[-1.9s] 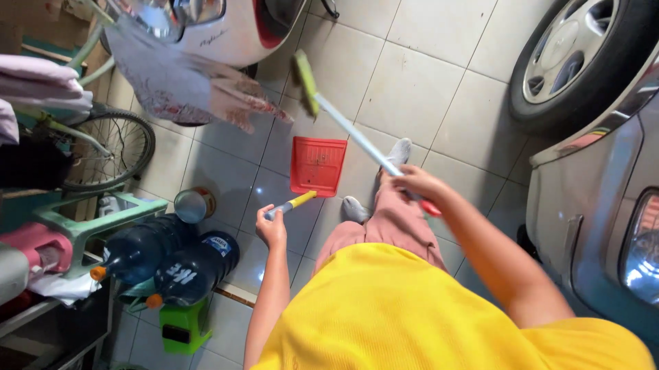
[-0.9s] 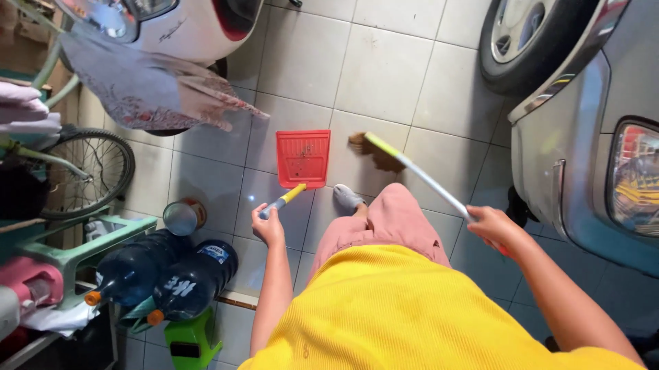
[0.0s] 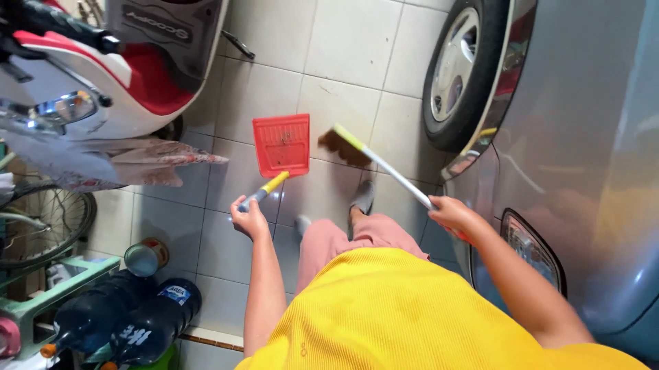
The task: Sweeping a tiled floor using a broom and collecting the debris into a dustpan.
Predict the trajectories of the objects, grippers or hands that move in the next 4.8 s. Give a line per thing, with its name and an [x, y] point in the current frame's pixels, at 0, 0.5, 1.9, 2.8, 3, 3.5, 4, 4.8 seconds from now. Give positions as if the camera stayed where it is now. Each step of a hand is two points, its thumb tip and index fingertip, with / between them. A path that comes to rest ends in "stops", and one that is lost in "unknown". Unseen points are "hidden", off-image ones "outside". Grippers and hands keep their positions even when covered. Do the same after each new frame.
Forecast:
broom with lime-green head and pale handle: [389, 170] [405, 162] [390, 86] [440, 4] outside outside outside outside
red long-handled dustpan: [282, 149] [279, 123] [267, 99] [301, 92] [301, 92] [296, 85] [289, 77] [286, 74]
left hand: [253, 201]/[245, 198] [242, 164]/[234, 160] [241, 134]/[235, 127] [280, 131]/[274, 126] [281, 132]/[275, 128] [277, 130]/[270, 127] [275, 132]/[268, 128] [270, 127]/[262, 124]
right hand: [431, 217]/[429, 201] [401, 226]/[411, 216] [405, 140]/[412, 131] [475, 70]/[479, 54] [466, 19]/[472, 9] [465, 32]/[467, 16] outside outside

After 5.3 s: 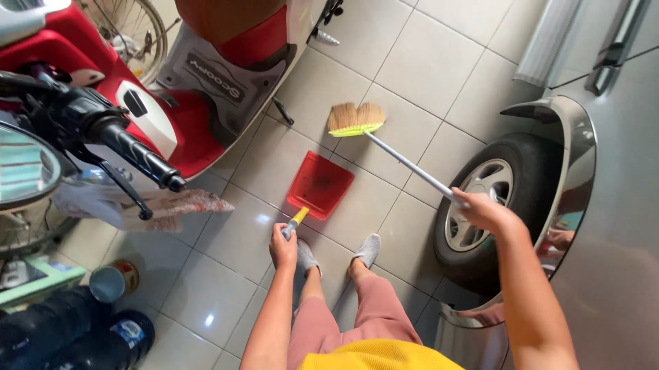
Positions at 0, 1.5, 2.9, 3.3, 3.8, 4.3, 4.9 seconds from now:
broom with lime-green head and pale handle: [396, 155] [362, 59] [347, 225] [431, 211] [407, 264] [386, 271] [397, 268]
red long-handled dustpan: [318, 188] [325, 162] [281, 232] [296, 220] [304, 214] [304, 206] [293, 213]
left hand: [292, 232]/[286, 227] [297, 213]/[288, 209] [257, 259]/[255, 249] [267, 250]/[267, 243] [286, 238]/[285, 231] [294, 229]/[295, 223] [269, 235]/[269, 228]
right hand: [463, 213]/[454, 193] [407, 112]/[402, 97] [399, 295]/[389, 271] [456, 297]/[462, 276] [426, 347]/[433, 326] [406, 352]/[411, 326] [424, 368]/[430, 334]

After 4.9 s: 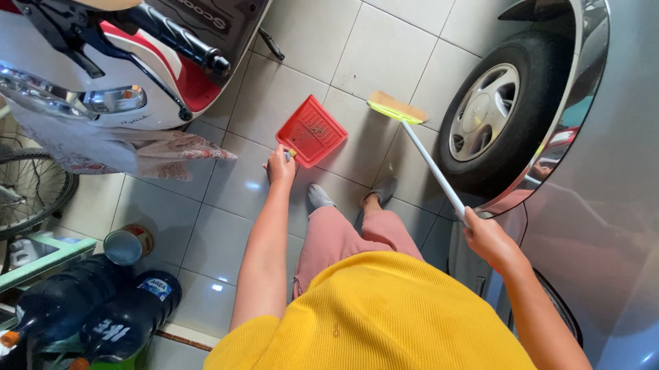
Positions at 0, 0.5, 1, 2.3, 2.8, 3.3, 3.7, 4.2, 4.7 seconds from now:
broom with lime-green head and pale handle: [426, 157] [381, 152] [326, 127] [325, 178] [324, 178] [382, 207] [349, 243] [343, 274] [287, 258]
red long-handled dustpan: [310, 134] [300, 141] [282, 152] [269, 164] [275, 182] [289, 199] [287, 209] [256, 234] [243, 240]
left hand: [290, 159]/[288, 153] [281, 173]/[278, 167] [273, 183]/[268, 177] [259, 193]/[255, 187] [260, 210]/[255, 204] [271, 229]/[266, 223] [267, 230]/[263, 224] [238, 256]/[236, 250] [216, 273]/[214, 266]
right hand: [462, 235]/[463, 209] [458, 224]/[446, 194] [385, 162]/[371, 147] [385, 230]/[378, 217] [374, 232]/[368, 212] [435, 272]/[430, 250] [412, 305]/[406, 284] [354, 339]/[361, 318] [328, 324]/[328, 298]

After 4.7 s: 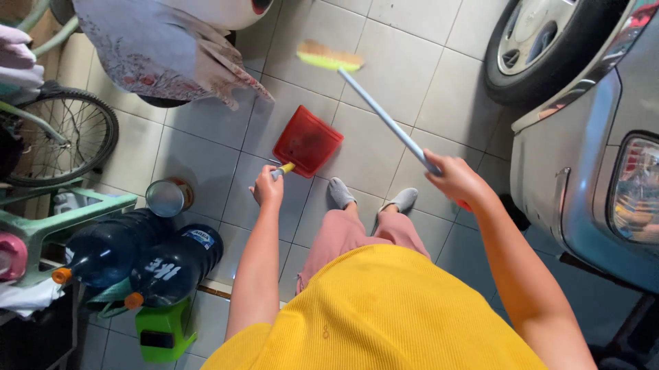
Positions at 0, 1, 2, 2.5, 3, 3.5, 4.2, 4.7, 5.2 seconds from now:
broom with lime-green head and pale handle: [378, 109] [378, 135] [520, 10] outside outside outside outside outside [396, 0]
red long-handled dustpan: [306, 143] [311, 141] [354, 0] outside outside outside outside outside [328, 1]
left hand: [280, 178]/[276, 171] [282, 176]/[278, 170] [313, 16]/[314, 7] outside outside outside [293, 5]/outside [294, 19]/[289, 10] [296, 13]/[293, 4]
right hand: [430, 175]/[424, 155] [423, 188]/[416, 172] [506, 74]/[514, 70] [437, 34]/[437, 34] outside [425, 23]/[424, 14] outside outside [424, 75]/[420, 54]

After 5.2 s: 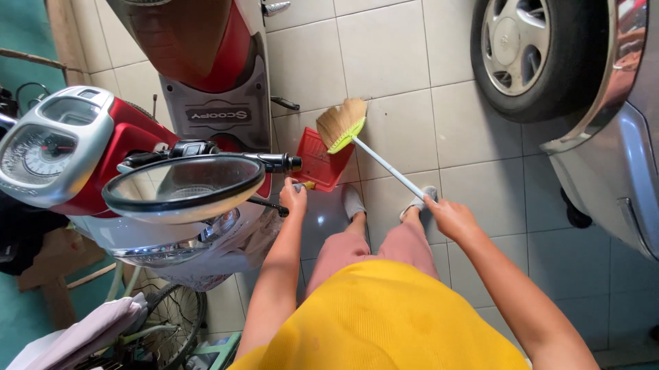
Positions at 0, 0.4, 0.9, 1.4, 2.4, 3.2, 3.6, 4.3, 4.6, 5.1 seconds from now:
broom with lime-green head and pale handle: [381, 161] [432, 148] [385, 205] [449, 123] [405, 112] [358, 164] [408, 181] [415, 215] [371, 161] [378, 220]
red long-handled dustpan: [321, 162] [319, 157] [310, 152] [321, 156] [342, 159] [336, 203] [331, 203] [334, 196] [334, 196] [329, 207]
left hand: [301, 187]/[296, 183] [298, 182]/[294, 178] [306, 178]/[303, 173] [309, 182]/[305, 178] [339, 191]/[334, 187] [321, 240]/[314, 237] [317, 241]/[313, 238] [327, 227]/[322, 224] [320, 240]/[314, 237] [319, 241]/[314, 238]
right hand: [439, 217]/[425, 197] [481, 235]/[480, 212] [442, 267]/[436, 245] [488, 198]/[486, 175] [449, 164]/[445, 156] [420, 192]/[406, 184] [509, 226]/[485, 206] [512, 266]/[490, 246] [440, 209]/[430, 194] [459, 246]/[444, 239]

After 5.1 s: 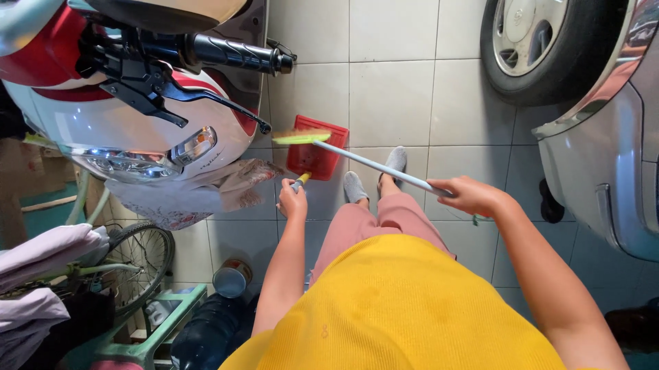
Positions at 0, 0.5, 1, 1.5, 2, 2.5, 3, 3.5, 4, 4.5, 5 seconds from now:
broom with lime-green head and pale handle: [366, 162] [382, 160] [415, 89] [415, 84] [387, 134] [312, 165] [365, 133] [406, 141] [397, 208] [496, 214] [428, 215]
red long-handled dustpan: [315, 153] [319, 152] [329, 142] [329, 140] [328, 149] [324, 178] [320, 177] [315, 169] [323, 174] [337, 187] [342, 205]
left hand: [299, 187]/[294, 184] [299, 188]/[294, 185] [309, 180]/[305, 177] [310, 185]/[306, 180] [310, 192]/[305, 188] [311, 220]/[305, 217] [303, 217]/[298, 215] [300, 202]/[295, 198] [308, 198]/[302, 194] [314, 219]/[308, 214] [323, 237]/[318, 233]
right hand: [443, 196]/[429, 189] [453, 211]/[438, 193] [444, 159]/[444, 140] [464, 153]/[461, 131] [473, 184]/[453, 175] [368, 183]/[350, 175] [428, 187]/[412, 166] [454, 212]/[453, 191] [463, 273]/[457, 248] [520, 288]/[525, 276] [503, 279]/[490, 253]

